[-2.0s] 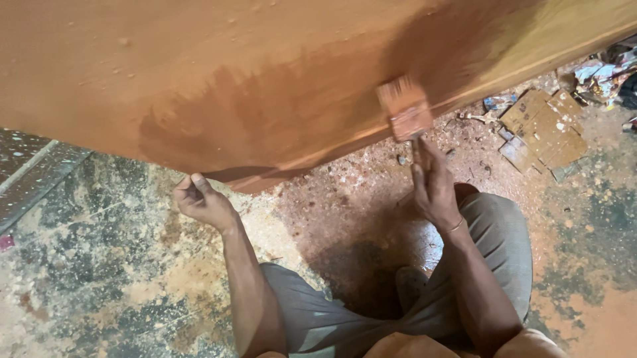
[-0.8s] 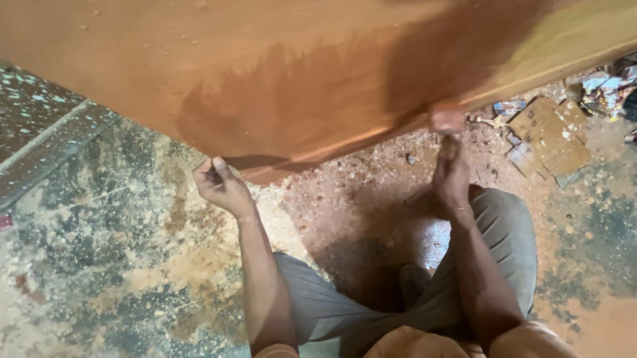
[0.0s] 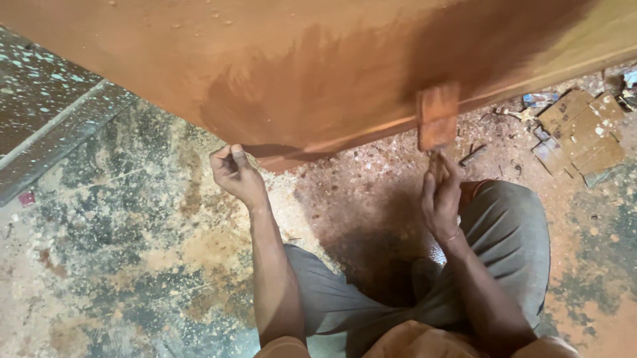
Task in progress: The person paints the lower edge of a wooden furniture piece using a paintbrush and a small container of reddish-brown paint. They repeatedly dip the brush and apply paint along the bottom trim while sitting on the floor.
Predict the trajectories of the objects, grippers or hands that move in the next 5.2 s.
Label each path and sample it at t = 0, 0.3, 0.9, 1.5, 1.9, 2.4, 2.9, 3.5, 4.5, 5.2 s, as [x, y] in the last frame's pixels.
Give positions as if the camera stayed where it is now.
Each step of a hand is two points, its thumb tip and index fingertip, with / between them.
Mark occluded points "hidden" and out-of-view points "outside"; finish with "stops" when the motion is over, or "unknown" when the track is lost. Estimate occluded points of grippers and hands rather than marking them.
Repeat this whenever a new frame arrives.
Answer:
wide paintbrush with wooden handle: [438, 129] [371, 166] [335, 152] [320, 150] [312, 193] [294, 158] [294, 188] [285, 149] [324, 173] [345, 146]
left hand: [236, 147]/[234, 150] [238, 148]/[236, 151] [242, 148]/[242, 148] [244, 146]/[244, 145] [246, 147]/[244, 146] [241, 150]/[242, 142] [216, 162]/[240, 141] stops
right hand: [432, 176]/[443, 161] [377, 187]/[382, 171] [343, 191]/[348, 173] [338, 200]/[336, 176] [320, 210]/[321, 193] [318, 213]/[316, 187] [304, 208]/[300, 194] [304, 196]/[301, 173] [332, 198]/[333, 181] [355, 183]/[359, 161]

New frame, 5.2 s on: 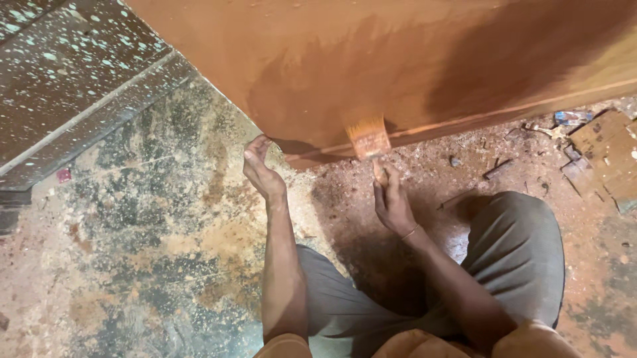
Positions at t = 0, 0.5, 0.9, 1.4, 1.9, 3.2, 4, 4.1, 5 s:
wide paintbrush with wooden handle: [371, 144] [404, 127] [401, 157] [364, 149] [367, 150] [445, 128] [445, 133] [384, 153] [411, 137]
left hand: [245, 152]/[265, 137] [241, 153]/[260, 140] [242, 153]/[258, 140] [245, 151]/[261, 140] [243, 151]/[261, 139] [244, 153]/[262, 143] [399, 193]/[400, 176] [406, 197]/[411, 177] [402, 188]/[390, 158]
right hand: [377, 182]/[383, 160] [412, 190]/[419, 158] [405, 179]/[415, 162] [365, 182]/[366, 185] [378, 175]/[376, 184] [430, 159]/[435, 154] [447, 180]/[446, 167] [409, 200]/[410, 182] [463, 91]/[475, 66]

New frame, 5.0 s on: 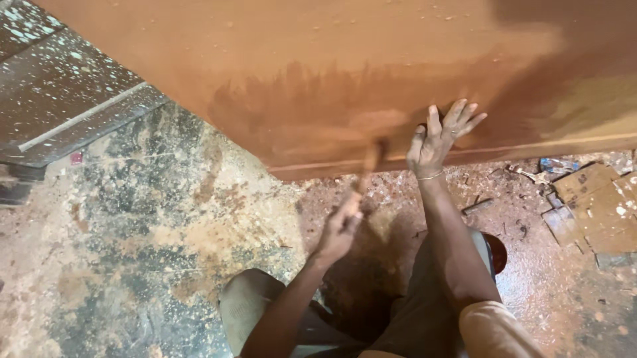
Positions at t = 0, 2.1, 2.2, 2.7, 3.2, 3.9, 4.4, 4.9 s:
wide paintbrush with wooden handle: [368, 164] [386, 177] [377, 174] [367, 181] [296, 182] [279, 181] [352, 147] [353, 157]
left hand: [354, 210]/[347, 181] [367, 208]/[366, 192] [364, 202]/[363, 187] [379, 202]/[378, 196] [334, 195]/[314, 188] [322, 197]/[297, 184] [354, 201]/[346, 176] [346, 206]/[339, 180]
right hand: [426, 127]/[430, 107] [420, 135]/[427, 104] [420, 135]/[427, 103] [421, 133]/[427, 99] [417, 135]/[418, 102] [413, 135]/[414, 106] stops

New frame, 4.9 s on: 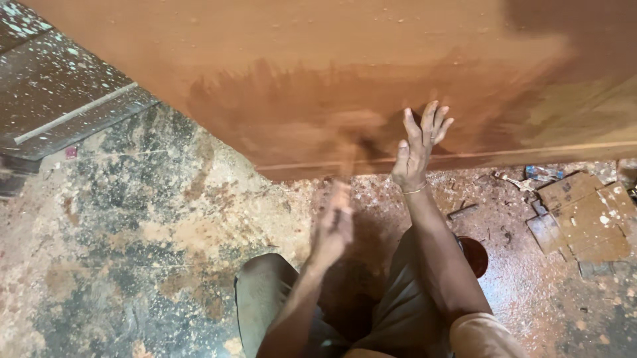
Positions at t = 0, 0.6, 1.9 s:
wide paintbrush with wooden handle: [346, 156] [279, 160] [204, 152]
left hand: [339, 204]/[332, 179] [302, 197]/[285, 171] [255, 183]/[223, 167]

